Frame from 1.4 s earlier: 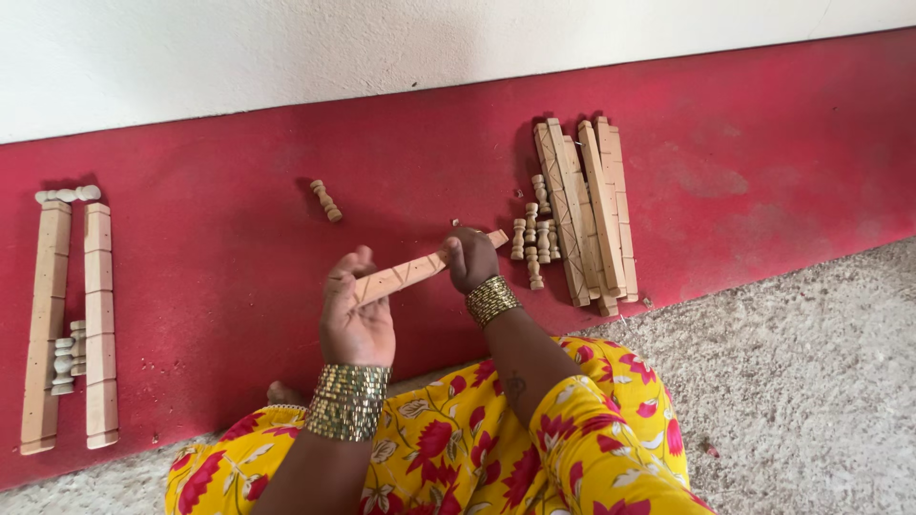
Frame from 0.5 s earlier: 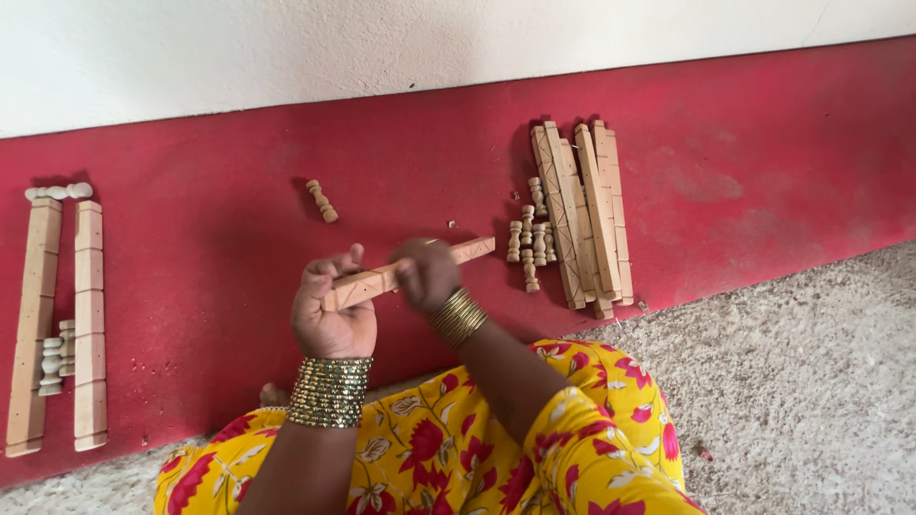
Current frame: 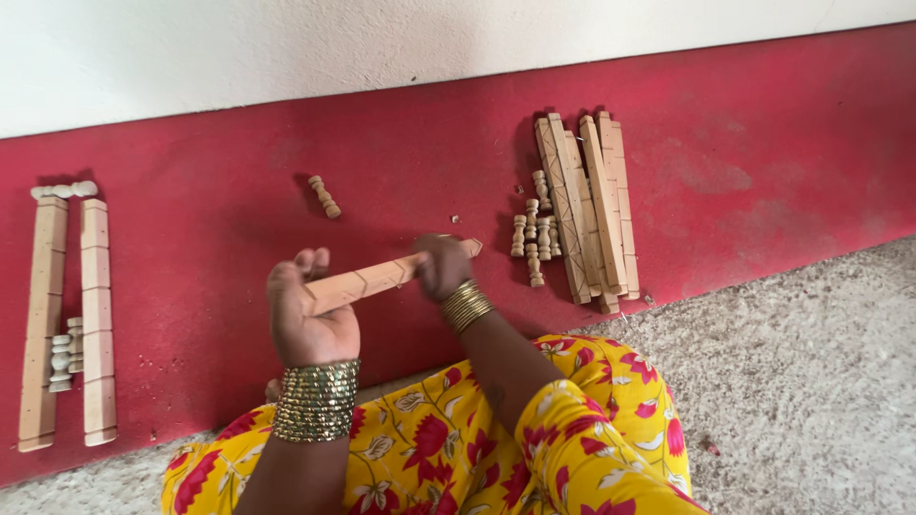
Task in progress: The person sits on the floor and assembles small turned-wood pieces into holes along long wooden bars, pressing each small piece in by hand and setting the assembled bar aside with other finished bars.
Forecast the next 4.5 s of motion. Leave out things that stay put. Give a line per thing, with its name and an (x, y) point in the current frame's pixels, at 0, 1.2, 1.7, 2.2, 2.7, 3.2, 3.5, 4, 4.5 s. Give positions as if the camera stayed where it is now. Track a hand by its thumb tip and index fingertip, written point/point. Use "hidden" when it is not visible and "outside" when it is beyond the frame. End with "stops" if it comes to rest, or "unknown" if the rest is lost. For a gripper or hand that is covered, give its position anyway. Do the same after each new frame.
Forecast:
long carved wooden bar: (394, 273) (367, 244) (385, 226) (380, 246) (392, 240) (385, 228) (383, 238) (366, 224) (369, 234)
left hand: (285, 274)/(289, 267) (265, 236)/(294, 240) (309, 258)/(323, 245) (282, 273)/(295, 264) (307, 274)/(316, 265) (279, 247)/(300, 243) (316, 256)/(322, 238) (251, 220)/(289, 212) (265, 224)/(288, 216)
right hand: (414, 247)/(417, 264) (417, 214)/(420, 232) (340, 235)/(339, 236) (450, 209)/(441, 214) (395, 232)/(399, 234) (420, 190)/(419, 210) (389, 222)/(387, 237) (387, 203)/(386, 224) (431, 198)/(430, 226)

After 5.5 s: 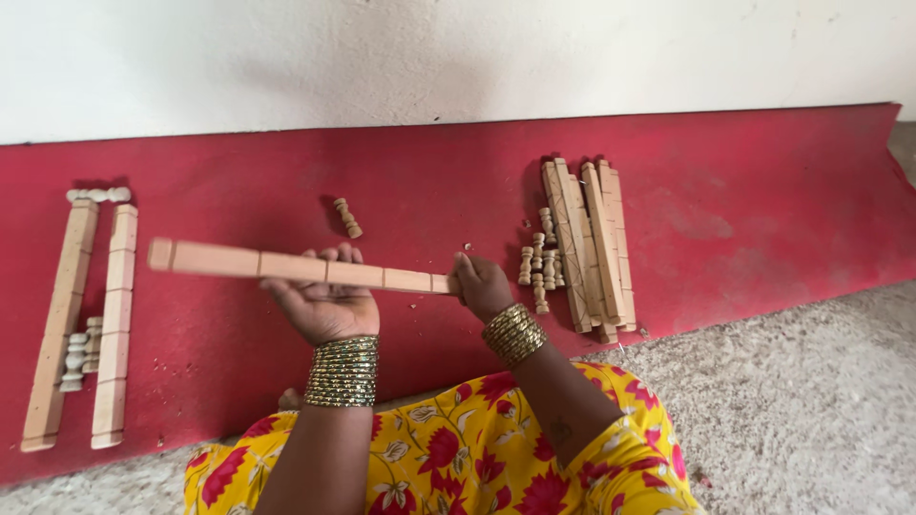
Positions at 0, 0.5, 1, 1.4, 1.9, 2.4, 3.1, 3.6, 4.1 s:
long carved wooden bar: (322, 270) (310, 224) (362, 252) (416, 270) (438, 281) (444, 283) (467, 281) (425, 269) (414, 264)
left hand: (259, 283)/(310, 258) (349, 256)/(365, 245) (386, 254)/(381, 257) (406, 268)/(431, 260) (428, 280)/(454, 267) (433, 283)/(453, 279) (438, 278)/(457, 248) (397, 281)/(419, 254) (372, 262)/(380, 244)
right hand: (460, 253)/(454, 282) (425, 275)/(414, 309) (444, 268)/(434, 265) (437, 285)/(417, 264) (447, 290)/(426, 255) (463, 273)/(465, 258) (500, 271)/(454, 268) (461, 240)/(431, 264) (462, 240)/(447, 264)

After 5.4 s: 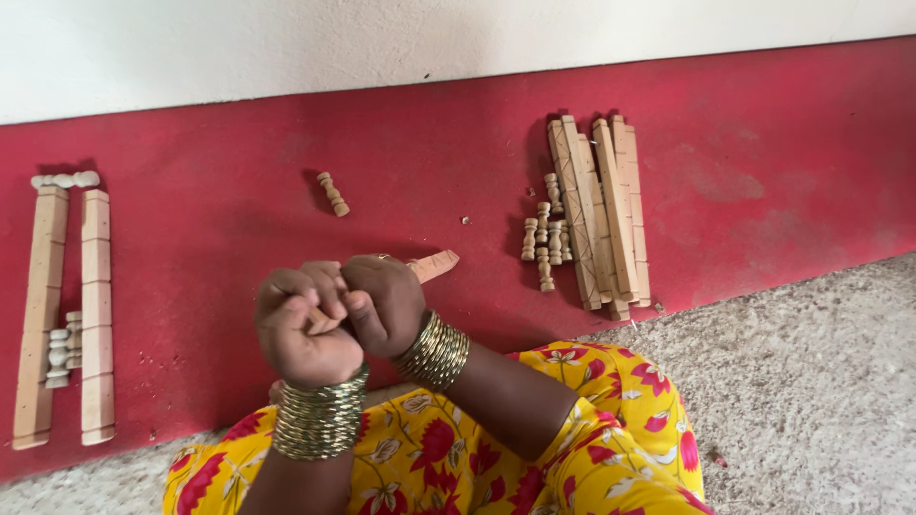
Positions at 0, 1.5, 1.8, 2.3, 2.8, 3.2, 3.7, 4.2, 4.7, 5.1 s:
long carved wooden bar: (386, 286) (351, 295) (382, 307) (404, 300) (407, 301) (414, 297) (409, 301) (402, 302) (403, 288) (395, 299)
left hand: (294, 300)/(312, 302) (313, 298)/(285, 289) (354, 300)/(333, 291) (383, 297)/(364, 288) (387, 298)/(368, 288) (399, 295)/(382, 285) (393, 299)/(378, 286) (367, 314)/(371, 287) (361, 305)/(363, 283) (374, 302)/(381, 284)
right hand: (365, 294)/(357, 291) (456, 277)/(460, 269) (467, 269)/(470, 268) (477, 273)/(479, 269) (490, 240)/(486, 241) (478, 239)/(481, 239) (475, 246)/(479, 237) (480, 247)/(479, 234) (468, 237)/(464, 238) (400, 298)/(388, 284)

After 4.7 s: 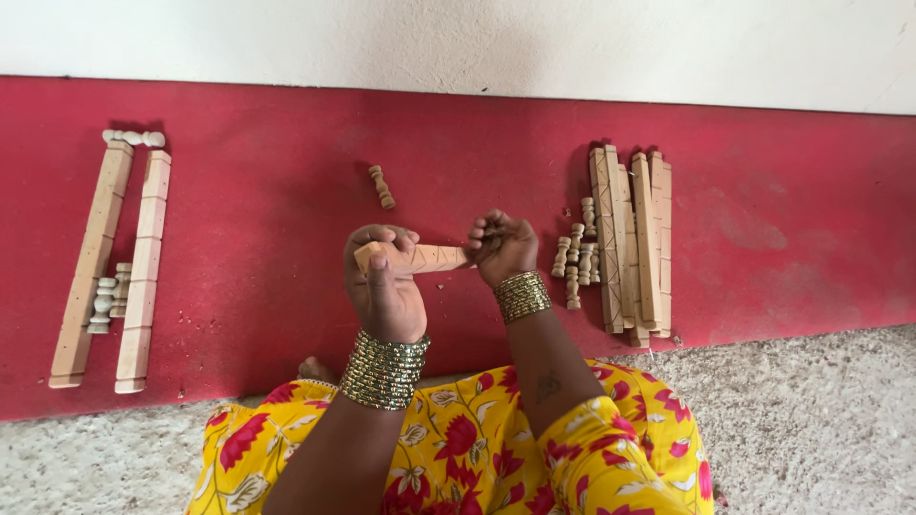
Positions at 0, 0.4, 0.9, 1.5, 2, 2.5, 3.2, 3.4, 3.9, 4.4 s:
long carved wooden bar: (424, 259) (421, 259) (412, 265) (436, 271) (414, 259) (349, 223) (446, 202) (493, 212) (533, 244) (544, 270)
left hand: (379, 258)/(384, 236) (396, 256)/(405, 239) (369, 262)/(378, 243) (383, 280)/(398, 263) (422, 247)/(425, 239) (401, 232)/(406, 231) (458, 241)/(470, 252) (500, 257)/(488, 246) (523, 295)/(517, 294) (533, 309)/(528, 313)
right hand: (500, 220)/(496, 219) (428, 257)/(413, 242) (461, 242)/(447, 260) (435, 254)/(425, 264) (484, 233)/(473, 249) (485, 229)/(476, 265) (520, 239)/(492, 250) (502, 250)/(497, 243) (542, 232)/(516, 236) (572, 215)/(549, 217)

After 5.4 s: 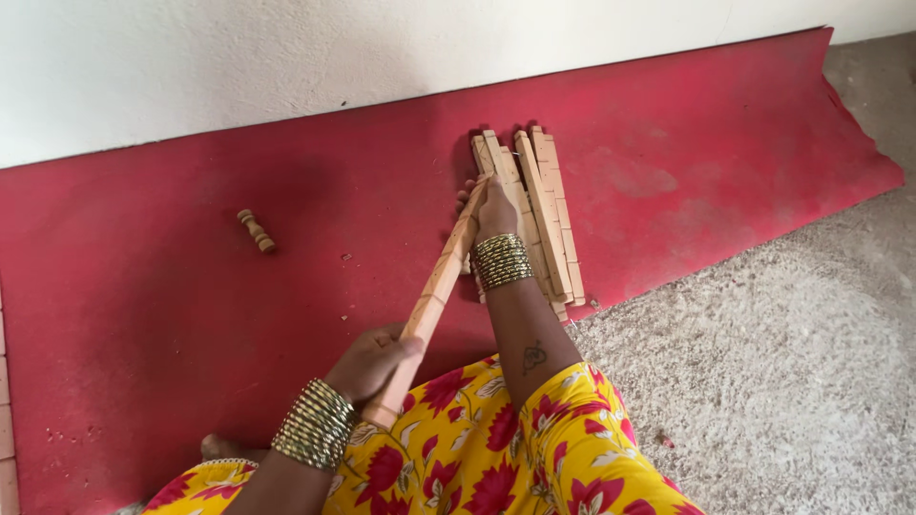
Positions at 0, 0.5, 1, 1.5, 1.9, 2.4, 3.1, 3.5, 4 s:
long carved wooden bar: (438, 289) (373, 254) (398, 254) (358, 246) (422, 258) (325, 246) (266, 248) (308, 242) (358, 254)
left hand: (418, 342)/(423, 352) (374, 295)/(378, 319) (398, 298)/(394, 287) (362, 295)/(366, 298) (413, 313)/(412, 307) (332, 287)/(356, 300) (307, 281)/(326, 282) (336, 276)/(354, 281) (368, 285)/(363, 271)
right hand: (496, 175)/(478, 179) (387, 228)/(370, 225) (421, 215)/(392, 220) (381, 258)/(362, 254) (440, 211)/(409, 219) (356, 286)/(348, 272) (372, 275)/(363, 297) (395, 250)/(380, 261) (390, 265)/(388, 236)

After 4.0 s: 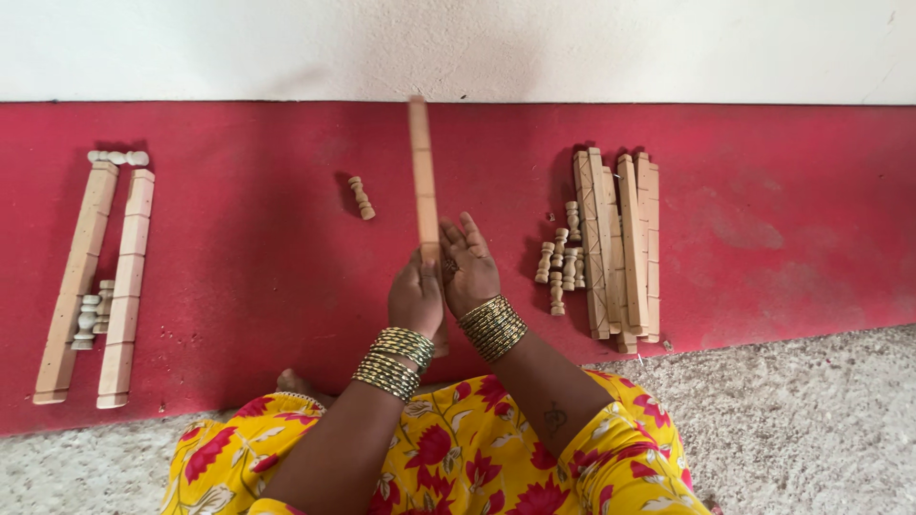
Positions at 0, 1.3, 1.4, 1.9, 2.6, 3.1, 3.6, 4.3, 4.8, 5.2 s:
long carved wooden bar: (428, 225) (507, 300) (484, 283) (512, 323) (435, 212) (378, 285) (414, 303) (440, 290) (454, 296) (438, 294)
left hand: (431, 258)/(428, 244) (504, 353)/(490, 288) (485, 337)/(473, 281) (512, 370)/(506, 313) (431, 259)/(444, 259) (343, 278)/(375, 279) (356, 301)/(400, 297) (351, 274)/(375, 284) (392, 298)/(397, 298) (395, 295)/(400, 291)
right hand: (457, 245)/(461, 214) (545, 203)/(533, 201) (501, 217)/(497, 214) (556, 213)/(541, 217) (449, 262)/(456, 235) (466, 274)/(464, 275) (442, 292)/(433, 270) (469, 254)/(456, 277) (461, 272)/(456, 293) (492, 260)/(481, 283)

